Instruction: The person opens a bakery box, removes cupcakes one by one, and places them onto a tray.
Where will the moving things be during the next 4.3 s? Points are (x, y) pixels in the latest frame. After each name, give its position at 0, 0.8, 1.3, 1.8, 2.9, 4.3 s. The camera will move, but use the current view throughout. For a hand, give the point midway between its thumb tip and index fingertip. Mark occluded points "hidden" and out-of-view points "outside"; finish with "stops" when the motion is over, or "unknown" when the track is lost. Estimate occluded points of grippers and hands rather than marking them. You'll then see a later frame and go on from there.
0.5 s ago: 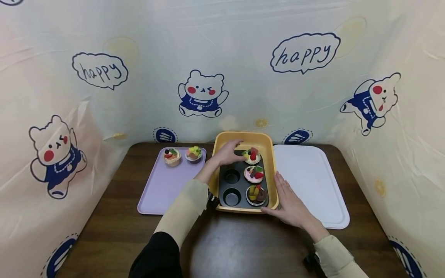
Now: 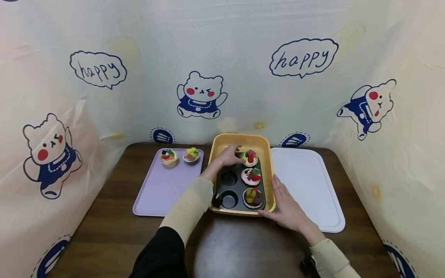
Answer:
cream cupcake with red and yellow fruit: (249, 158) (249, 158) (249, 158) (249, 158) (249, 154) (229, 150)
left hand: (238, 153) (241, 159) (241, 159) (242, 159) (242, 156) (224, 149)

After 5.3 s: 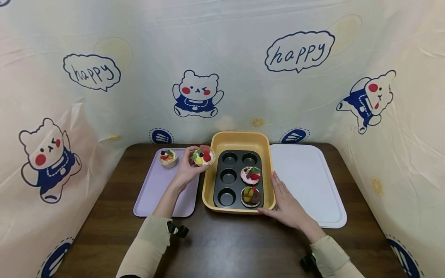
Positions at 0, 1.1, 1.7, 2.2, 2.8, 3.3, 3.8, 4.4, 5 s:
cream cupcake with red and yellow fruit: (202, 158) (188, 170) (187, 174) (187, 174) (185, 173) stops
left hand: (197, 158) (181, 171) (180, 175) (179, 175) (177, 174) (181, 169) (200, 168) (225, 172) (237, 173)

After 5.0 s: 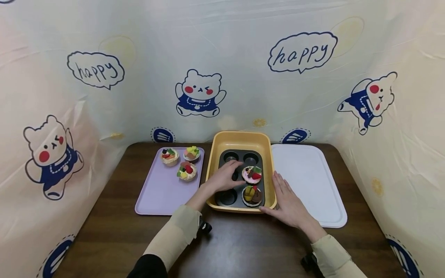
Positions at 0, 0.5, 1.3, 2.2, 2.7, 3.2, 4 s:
pink frosted strawberry cupcake: (252, 175) (252, 175) (252, 176) (250, 168) (240, 160) (230, 162) (209, 167)
left hand: (238, 173) (244, 175) (246, 176) (243, 168) (234, 162) (224, 163) (203, 167)

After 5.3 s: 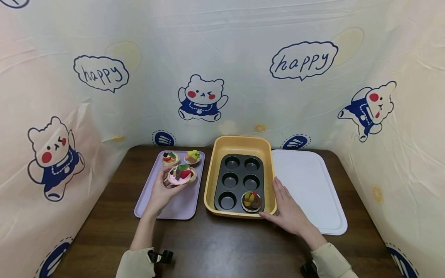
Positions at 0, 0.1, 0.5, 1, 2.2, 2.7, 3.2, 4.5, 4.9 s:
pink frosted strawberry cupcake: (179, 175) (177, 175) (168, 175) (164, 177) stops
left hand: (172, 176) (170, 176) (161, 176) (157, 178) (159, 179) (161, 180) (158, 180) (195, 178) (219, 183)

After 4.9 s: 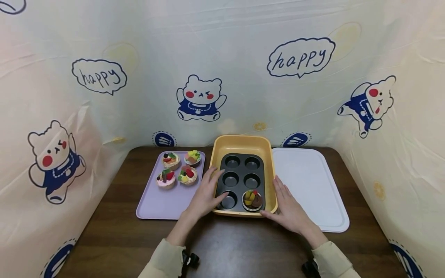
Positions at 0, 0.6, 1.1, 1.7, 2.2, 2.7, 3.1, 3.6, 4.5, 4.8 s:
chocolate cupcake with yellow fruit: (252, 200) (252, 200) (252, 200) (252, 200) (252, 199) (252, 199) (250, 192) (246, 183) (225, 180) (212, 182)
left hand: (219, 183) (238, 194) (245, 196) (245, 202) (246, 201) (246, 200) (244, 193) (241, 185) (219, 180) (206, 182)

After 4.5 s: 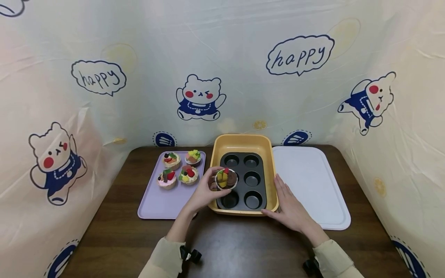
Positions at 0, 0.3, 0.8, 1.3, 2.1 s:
chocolate cupcake with yellow fruit: (226, 179) (212, 182) (181, 188) (158, 196) hidden
left hand: (220, 179) (206, 182) (176, 188) (151, 196) unknown

